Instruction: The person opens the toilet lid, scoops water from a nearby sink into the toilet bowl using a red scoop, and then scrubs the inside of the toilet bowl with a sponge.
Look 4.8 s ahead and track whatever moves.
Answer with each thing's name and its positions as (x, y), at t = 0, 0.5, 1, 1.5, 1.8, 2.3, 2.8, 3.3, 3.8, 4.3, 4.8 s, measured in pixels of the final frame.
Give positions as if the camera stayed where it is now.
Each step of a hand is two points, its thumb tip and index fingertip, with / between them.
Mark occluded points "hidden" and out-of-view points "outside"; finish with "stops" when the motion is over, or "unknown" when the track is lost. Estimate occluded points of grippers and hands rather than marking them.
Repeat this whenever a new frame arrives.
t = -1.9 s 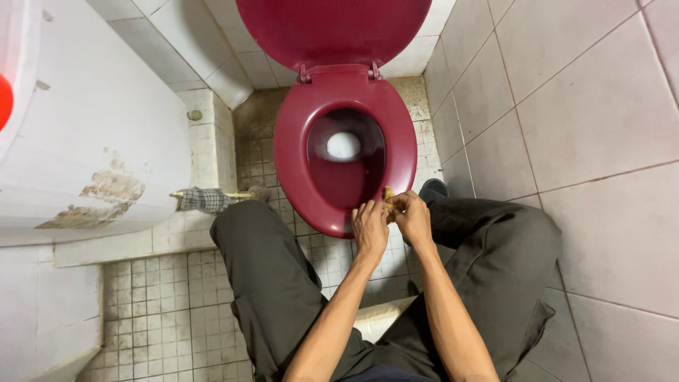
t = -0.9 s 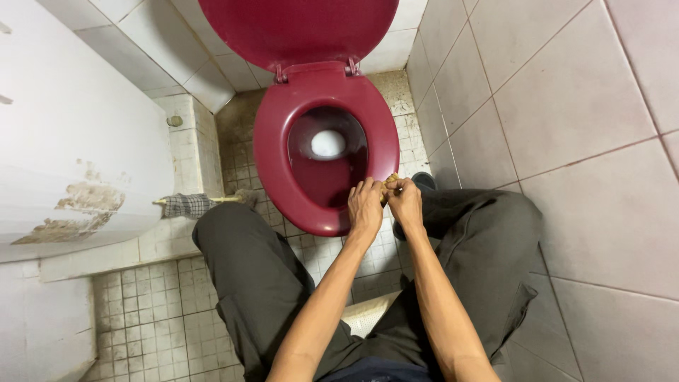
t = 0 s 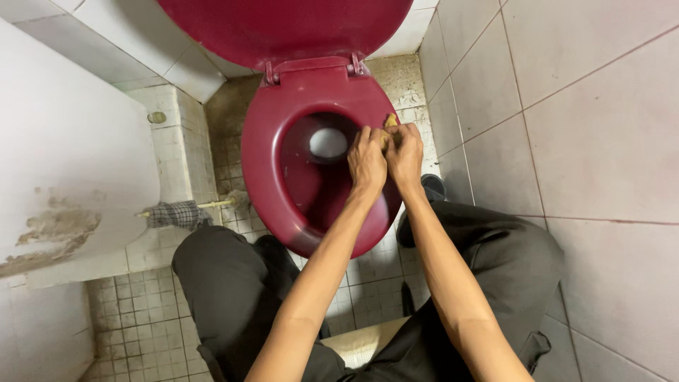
yellow sponge: (387, 131) (384, 120) (401, 203) (400, 208) (400, 166) (389, 100) (398, 162) (388, 224) (326, 251) (311, 253) (260, 172)
left hand: (378, 143)/(380, 138) (373, 127)/(375, 117) (389, 208)/(392, 202) (389, 211)/(391, 206) (392, 171)/(392, 165) (377, 108)/(378, 100) (389, 170)/(387, 165) (376, 238)/(377, 229) (319, 264)/(318, 260) (305, 265)/(304, 259) (253, 178)/(252, 176)
right hand: (391, 138)/(391, 130) (386, 122)/(389, 115) (401, 203)/(403, 198) (401, 207)/(403, 202) (402, 167)/(404, 161) (389, 102)/(392, 96) (401, 165)/(404, 157) (388, 227)/(391, 222) (330, 259)/(328, 251) (316, 257)/(314, 249) (265, 177)/(261, 170)

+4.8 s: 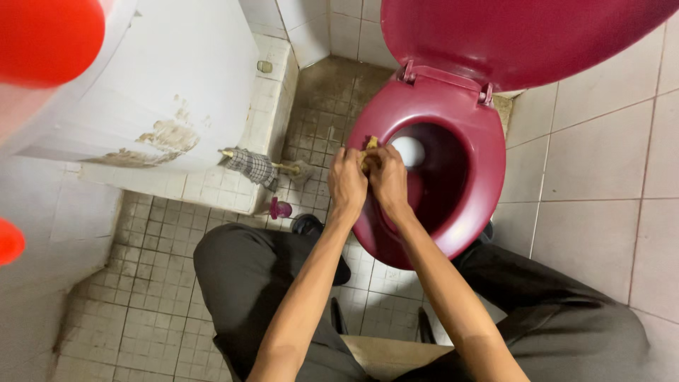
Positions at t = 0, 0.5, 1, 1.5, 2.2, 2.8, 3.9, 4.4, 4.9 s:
yellow sponge: (367, 156) (390, 98) (358, 177) (377, 245) (398, 267) (450, 280) (483, 237) (510, 186) (490, 240)
left hand: (358, 159)/(357, 157) (377, 106)/(379, 96) (348, 190)/(350, 183) (367, 253)/(368, 249) (385, 272)/(388, 265) (441, 279)/(444, 275) (471, 232)/(475, 229) (498, 187)/(501, 182) (478, 241)/(482, 235)
right hand: (371, 163)/(370, 155) (392, 103)/(390, 93) (360, 188)/(356, 179) (380, 257)/(376, 246) (397, 278)/(399, 264) (450, 283)/(455, 273) (483, 238)/(489, 232) (510, 188)/(515, 182) (492, 244)/(497, 239)

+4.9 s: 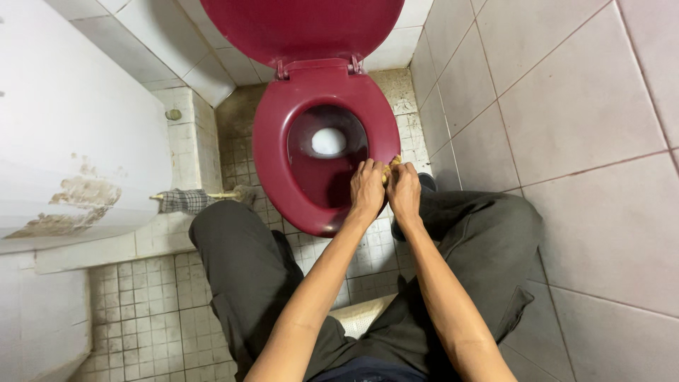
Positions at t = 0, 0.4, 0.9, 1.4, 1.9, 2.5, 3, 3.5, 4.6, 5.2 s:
yellow sponge: (388, 171) (371, 219) (369, 218) (382, 167) (382, 124) (388, 190) (386, 199) (385, 146) (382, 168) (335, 220)
left hand: (380, 176)/(380, 169) (364, 220)/(364, 215) (361, 221)/(361, 215) (374, 167)/(374, 165) (373, 127)/(373, 121) (379, 195)/(379, 193) (377, 212)/(378, 204) (379, 154)/(378, 148) (371, 174)/(372, 170) (326, 229)/(325, 223)
right hand: (390, 173)/(393, 168) (374, 219)/(375, 213) (370, 216)/(374, 212) (385, 166)/(387, 163) (383, 123)/(387, 121) (386, 190)/(393, 189) (386, 202)/(389, 197) (387, 149)/(389, 145) (381, 169)/(387, 166) (336, 220)/(341, 214)

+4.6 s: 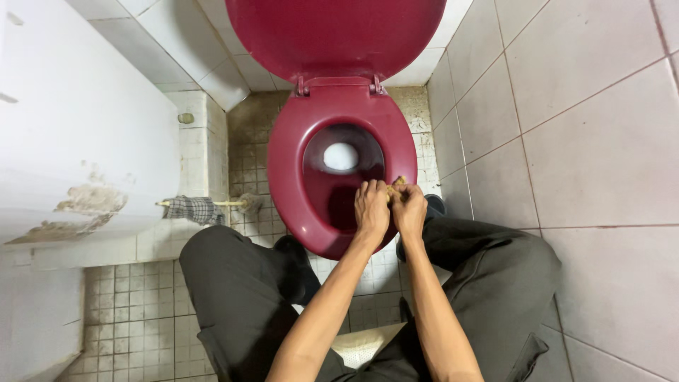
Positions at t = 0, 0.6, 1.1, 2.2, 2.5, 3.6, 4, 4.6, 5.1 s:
yellow sponge: (394, 190) (342, 240) (286, 185) (397, 151) (401, 192) (356, 248) (331, 244) (332, 252) (311, 236)
left hand: (382, 196)/(384, 191) (331, 249)/(332, 243) (280, 192)/(279, 190) (388, 152)/(386, 148) (392, 193)/(391, 192) (346, 252)/(345, 249) (325, 251)/(324, 248) (323, 256)/(319, 253) (308, 243)/(302, 241)
right hand: (393, 191)/(399, 188) (343, 240)/(348, 234) (290, 191)/(288, 183) (392, 153)/(397, 151) (398, 193)/(402, 191) (358, 250)/(359, 244) (335, 249)/(334, 240) (330, 265)/(332, 246) (313, 243)/(312, 231)

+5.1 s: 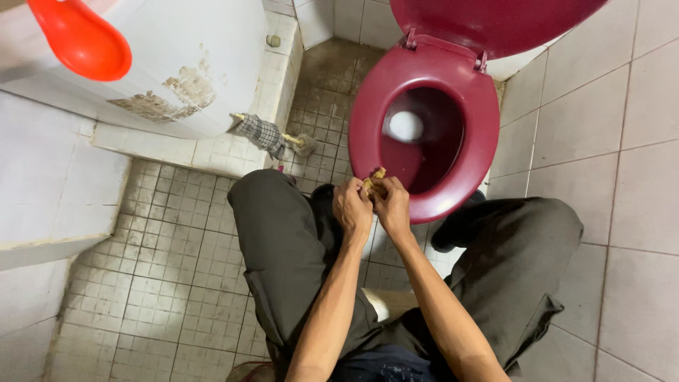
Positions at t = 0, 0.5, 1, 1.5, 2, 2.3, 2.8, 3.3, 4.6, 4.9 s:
yellow sponge: (372, 185) (352, 138) (385, 195) (443, 223) (478, 192) (497, 148) (496, 147) (484, 188) (462, 210) (472, 195)
left hand: (366, 190)/(362, 187) (342, 140)/(339, 137) (373, 193)/(376, 189) (437, 217)/(435, 216) (471, 188)/(471, 185) (485, 149)/(492, 134) (485, 146)/(485, 138) (472, 188)/(472, 179) (455, 213)/(458, 207) (467, 197)/(467, 191)
right hand: (372, 191)/(375, 180) (353, 141)/(355, 134) (382, 198)/(389, 191) (437, 226)/(446, 225) (476, 191)/(483, 194) (494, 148)/(501, 150) (492, 150)/(498, 148) (482, 190)/(489, 187) (463, 212)/(465, 208) (474, 199)/(479, 190)

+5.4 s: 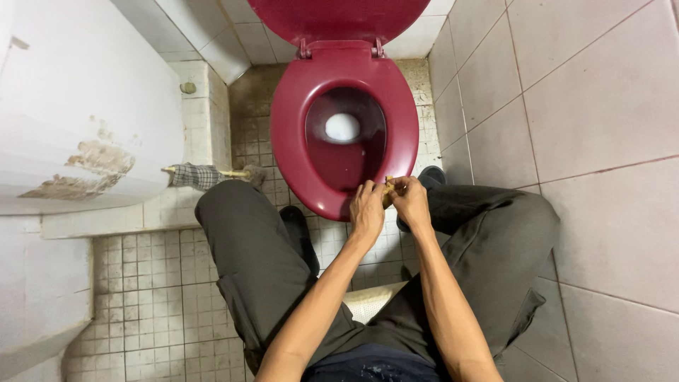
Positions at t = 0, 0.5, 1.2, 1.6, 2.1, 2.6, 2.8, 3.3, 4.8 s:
yellow sponge: (388, 192) (340, 207) (280, 111) (271, 90) (287, 155) (305, 194) (305, 194) (293, 148) (297, 171)
left hand: (380, 193)/(383, 188) (334, 211)/(336, 203) (276, 119)/(273, 102) (264, 93)/(263, 87) (279, 160)/(280, 153) (299, 195)/(299, 191) (300, 194)/(299, 190) (285, 153)/(284, 144) (289, 173)/(289, 167)
right hand: (393, 191)/(393, 181) (346, 204)/(341, 197) (283, 108)/(275, 99) (276, 86)/(272, 81) (291, 150)/(286, 143) (308, 191)/(307, 186) (310, 190)/(305, 183) (295, 148)/(290, 141) (296, 169)/(293, 164)

